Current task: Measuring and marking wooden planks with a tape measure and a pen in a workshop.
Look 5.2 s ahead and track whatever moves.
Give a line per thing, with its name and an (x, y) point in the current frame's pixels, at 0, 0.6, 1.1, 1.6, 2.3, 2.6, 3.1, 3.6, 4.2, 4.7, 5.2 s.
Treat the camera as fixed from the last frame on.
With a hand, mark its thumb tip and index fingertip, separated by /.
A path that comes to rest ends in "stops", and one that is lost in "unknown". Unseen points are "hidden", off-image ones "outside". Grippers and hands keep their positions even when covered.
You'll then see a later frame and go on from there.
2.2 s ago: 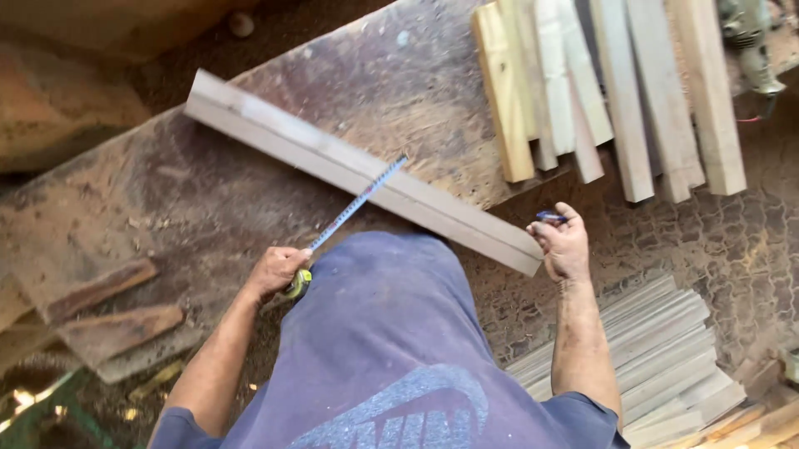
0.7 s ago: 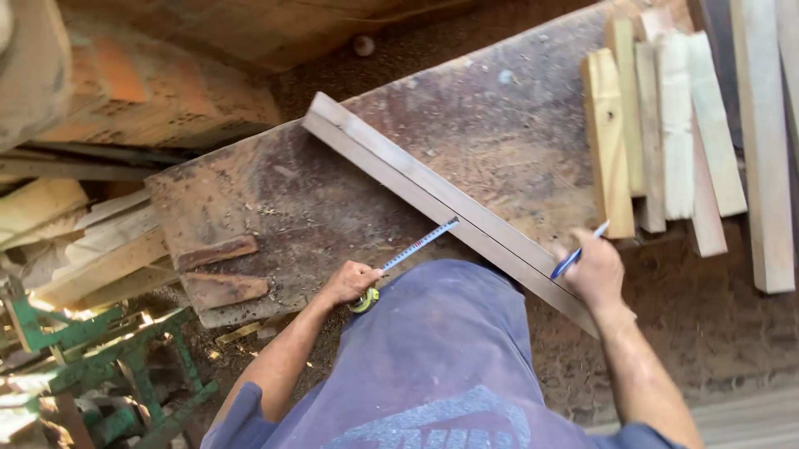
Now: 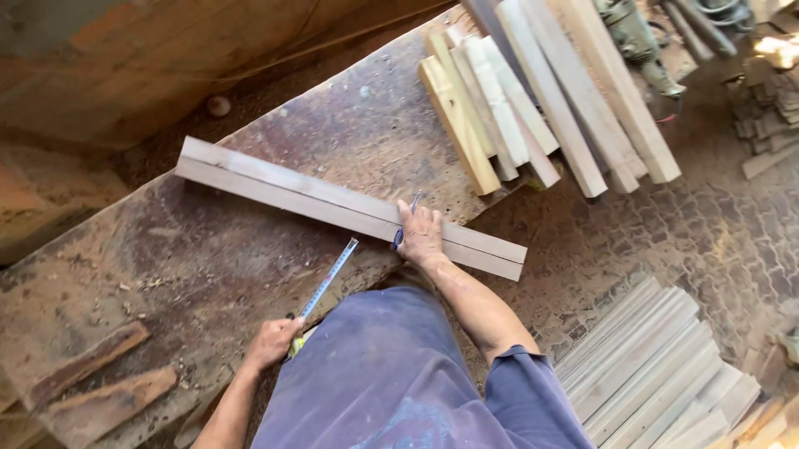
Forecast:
yellow-green tape measure: (297, 343) (303, 343) (321, 339) (324, 335) (341, 307) (341, 305) (341, 304) (350, 302) (341, 305) (325, 315) (305, 330)
blue pen: (404, 224) (405, 225) (577, 140) (590, 121) (620, 108) (555, 138) (588, 124) (511, 172) (509, 191) (488, 208) (455, 186)
short yellow wood block: (458, 126) (458, 126) (458, 126) (458, 126) (458, 126) (458, 126) (458, 126) (458, 126) (448, 126) (434, 140) (390, 150)
medium-length pale plank: (551, 97) (551, 97) (551, 97) (551, 97) (551, 97) (533, 67) (547, 63) (598, 66) stops
left hand: (301, 323)/(296, 343) (300, 312)/(309, 328) (318, 309)/(327, 331) (320, 305)/(326, 325) (337, 276)/(342, 299) (340, 275)/(343, 298) (341, 274)/(343, 292) (351, 273)/(352, 289) (345, 276)/(345, 294) (326, 286)/(325, 304) (302, 301)/(307, 319)
right hand: (406, 234)/(400, 199) (385, 247)/(402, 201) (555, 142)/(586, 120) (563, 123)/(594, 102) (598, 106)/(623, 86) (532, 138)/(556, 111) (566, 125)/(582, 104) (489, 168)/(504, 160) (487, 182)/(478, 179) (464, 198)/(471, 180) (442, 187)/(449, 168)

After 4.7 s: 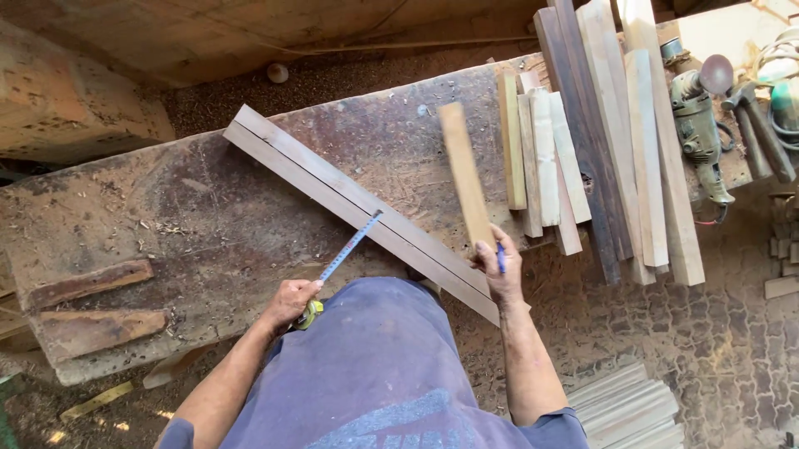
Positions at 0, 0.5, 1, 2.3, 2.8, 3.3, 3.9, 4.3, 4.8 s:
yellow-green tape measure: (310, 313) (286, 321) (314, 332) (322, 346) (355, 357) (399, 416) (477, 401) (522, 392) (569, 380)
blue pen: (501, 257) (474, 224) (525, 219) (440, 209) (491, 266) (451, 384) (583, 343) (704, 243) (695, 233)
short yellow wood block: (467, 178) (420, 173) (418, 164) (411, 169) (458, 165) stops
long thick beige plank: (669, 143) (669, 143) (669, 143) (669, 143) (669, 143) (669, 143) (669, 143) (691, 104) (714, 112)
left hand: (319, 285)/(313, 302) (291, 292)/(292, 310) (318, 307)/(318, 326) (326, 319)/(323, 341) (362, 332)/(359, 350) (401, 397)/(407, 417) (457, 406)/(430, 379) (531, 365)/(519, 367) (565, 354)/(564, 371)
right hand: (480, 241)/(492, 224) (461, 222)/(474, 205) (520, 205)/(526, 195) (440, 211)/(441, 185) (475, 265)/(483, 247) (438, 396)/(434, 383) (572, 342)/(566, 325) (686, 245)/(703, 227) (683, 238)/(664, 222)

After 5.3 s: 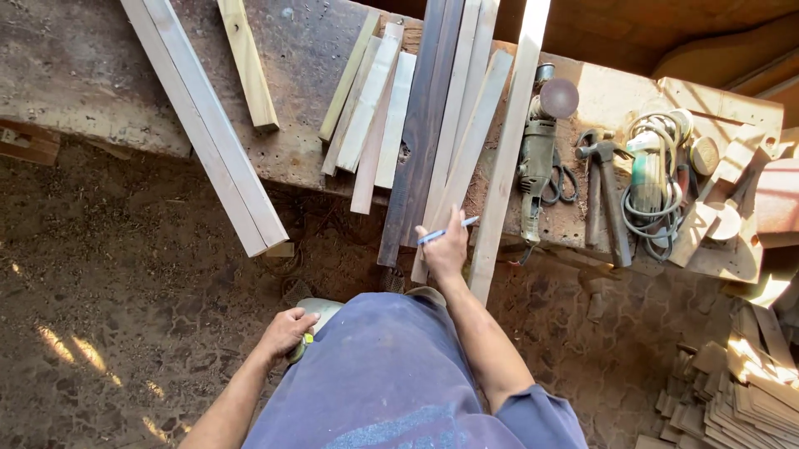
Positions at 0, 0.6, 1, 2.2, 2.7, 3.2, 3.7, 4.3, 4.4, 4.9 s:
yellow-green tape measure: (302, 343) (312, 350) (320, 347) hidden hidden (317, 319) (419, 296) (406, 330) (411, 328) (447, 305)
blue pen: (446, 231) (493, 224) (477, 222) (515, 257) (503, 264) (442, 270) (489, 274) (544, 320) (555, 337) (473, 427)
long pinkish plank: (181, 118) (181, 118) (181, 118) (166, 125) (159, 122) (204, 157) stops
long greyish-white plank: (206, 112) (206, 112) (206, 112) (185, 115) (182, 113) (225, 148) stops
long thick beige plank: (511, 140) (511, 140) (511, 140) (493, 141) (500, 121) (514, 131) (514, 131) (533, 173) (534, 184) (464, 247)
medium-length pale plank: (473, 150) (489, 159) stops
left hand: (321, 320)/(308, 332) (324, 320)/(319, 331) (330, 316)/(324, 325) (285, 202)/(238, 201) (277, 209)/(238, 212) (337, 290)/(318, 292) (443, 274)/(425, 271) (444, 308)/(434, 325) (451, 303)/(446, 319) (480, 293)/(481, 296)
right hand: (415, 230)/(454, 203) (483, 224)/(492, 199) (464, 222)/(471, 213) (494, 248)/(513, 242) (486, 262)/(506, 250) (418, 272)/(437, 246) (478, 263)/(487, 257) (512, 304)/(514, 298) (520, 319)/(513, 300) (444, 422)/(478, 384)

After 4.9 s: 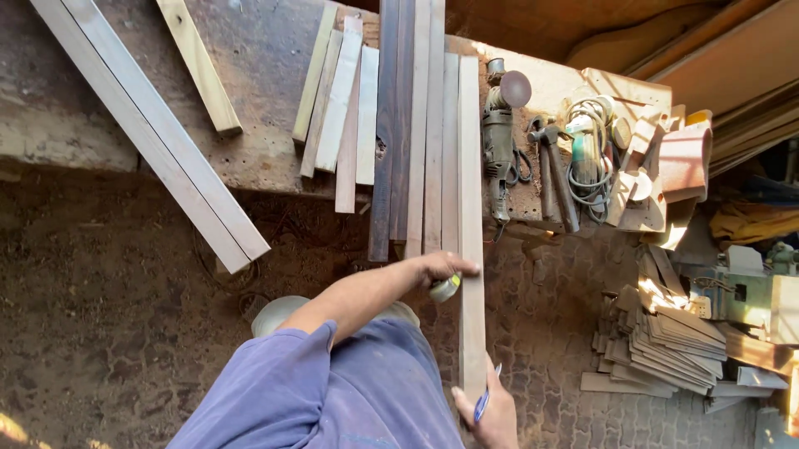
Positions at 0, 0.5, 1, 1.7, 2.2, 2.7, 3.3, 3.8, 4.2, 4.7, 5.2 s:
yellow-green tape measure: (444, 287) (275, 326) (12, 297) outside outside outside (64, 55) (63, 41) (60, 34) outside outside
blue pen: (484, 397) (417, 399) (298, 308) (289, 224) (273, 216) (230, 217) (241, 231) (218, 213) (223, 218) (244, 216) (255, 109)
long pinkish plank: (127, 130) (127, 130) (127, 130) (145, 87) (131, 72) (133, 62) (175, 101) (182, 85) (191, 92) (204, 104) (184, 93)
long greyish-white plank: (150, 117) (150, 117) (150, 117) (164, 77) (151, 60) (154, 51) (194, 94) (200, 81) (207, 88) (224, 101) (207, 91)
short yellow wood block: (197, 65) (197, 65) (197, 65) (197, 65) (197, 65) (197, 65) (197, 65) (197, 65) (197, 65) (197, 65) (203, 25)
long thick beige plank: (471, 224) (335, 203) (81, 191) outside outside outside outside outside outside outside outside
left hand: (477, 271)/(474, 275) (368, 292)/(373, 290) (168, 237)/(185, 235) (32, 151)/(19, 162) outside (151, 99)/(154, 123) (199, 111)/(192, 124) (203, 106)/(197, 118) (200, 102)/(195, 115) (153, 106)/(142, 109) (0, 115)/outside
right hand: (457, 398)/(482, 357) (382, 404)/(400, 359) (272, 321)/(273, 282) (262, 227)/(287, 208) (244, 219)/(273, 202) (199, 224)/(244, 198) (210, 232)/(235, 224) (179, 213)/(201, 210) (188, 216)/(212, 210) (219, 207)/(241, 209) (237, 105)/(262, 93)

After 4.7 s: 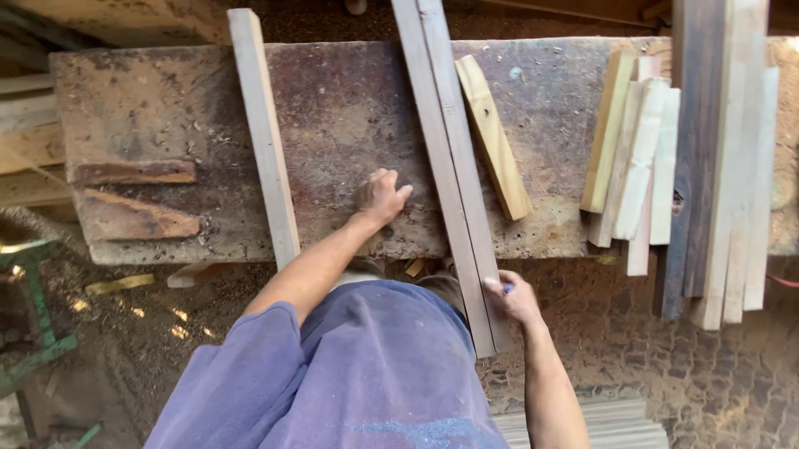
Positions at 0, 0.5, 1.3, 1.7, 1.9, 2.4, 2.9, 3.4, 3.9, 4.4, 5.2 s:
yellow-green tape measure: (315, 205) (201, 205) stops
blue pen: (507, 288) (509, 180) (472, 288) (506, 280) (496, 277) (473, 301) (447, 313) (458, 302) (466, 301) (457, 311) (599, 252)
long pinkish plank: (441, 168) (426, 163) (414, 152) (405, 152) (387, 147) (304, 120) (257, 163) (257, 163) (257, 163) (257, 163) (273, 132)
long greyish-white plank: (463, 165) (451, 159) (440, 151) (465, 143) (458, 143) (443, 129) (429, 148) (444, 127) (456, 129) (434, 140) (447, 146)
short yellow wood block: (493, 137) (478, 111) (523, 144) stops
long thick beige plank: (268, 156) (247, 155) (210, 143) (210, 143) (210, 143) (210, 143) (210, 143) (194, 170) (231, 198) (138, 143) (110, 157)
long dark brown plank: (680, 160) (680, 160) (680, 160) (680, 160) (680, 160) (680, 160) (680, 160) (680, 160) (680, 160) (680, 160) (612, 117)
left hand: (409, 188)/(393, 187) (286, 217)/(251, 206) (425, 197)/(407, 200) (431, 191)/(407, 193) (412, 185)/(396, 185) (330, 136)/(319, 134) (264, 173)/(238, 169) (231, 243)/(207, 239) (187, 275)/(165, 265) (140, 233)/(114, 231) (331, 234)/(304, 234)
right hand: (483, 282)/(494, 275) (490, 177)/(512, 159) (444, 278)/(456, 275) (478, 269)/(507, 270) (469, 271)/(499, 268) (449, 294)/(473, 280) (422, 303)/(445, 287) (432, 295)/(453, 278) (443, 295)/(468, 279) (442, 298)/(471, 293) (582, 253)/(617, 235)

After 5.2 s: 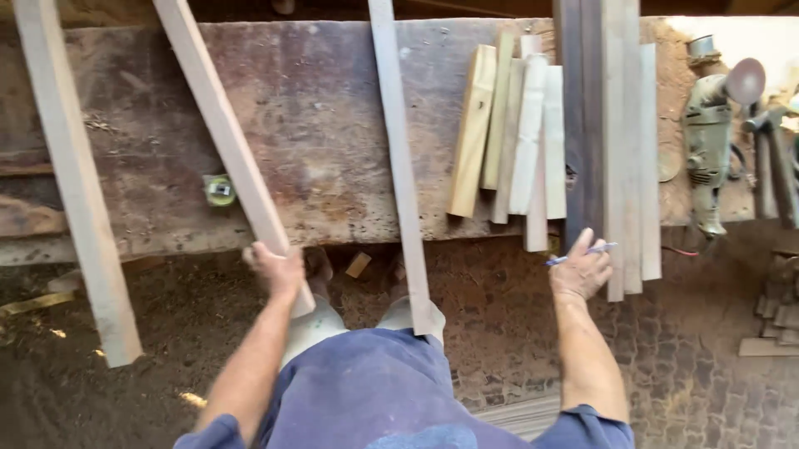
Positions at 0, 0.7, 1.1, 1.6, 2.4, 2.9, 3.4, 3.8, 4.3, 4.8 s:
blue pen: (578, 254) (528, 328) (348, 278) (437, 280) (468, 332) (459, 330) (458, 330) (469, 330) (460, 337) (461, 336)
long pinkish plank: (230, 140) (200, 136) stops
long greyish-white plank: (398, 147) (398, 147) (398, 147) (412, 128) (429, 165) (427, 172) (429, 172) (430, 149) (431, 150) (434, 159)
long dark brown plank: (573, 118) (522, 142) (280, 99) (184, 49) (252, 159) (254, 154) stops
left hand: (299, 245)/(271, 245) (272, 215)/(259, 216) (313, 134)/(301, 121) (205, 28)/(200, 36) (242, 182)/(234, 162) (237, 177)/(230, 160) (244, 173)/(232, 153) (250, 171)/(242, 152) (256, 165)/(244, 147) (277, 167)/(273, 143)
right hand: (563, 259)/(592, 234) (504, 315)/(526, 279) (322, 273)/(343, 232) (416, 269)/(438, 264) (445, 324)/(467, 316) (438, 317)/(464, 310) (449, 313)/(467, 312) (463, 313)/(482, 312) (456, 320)/(470, 319) (454, 318)/(468, 316)

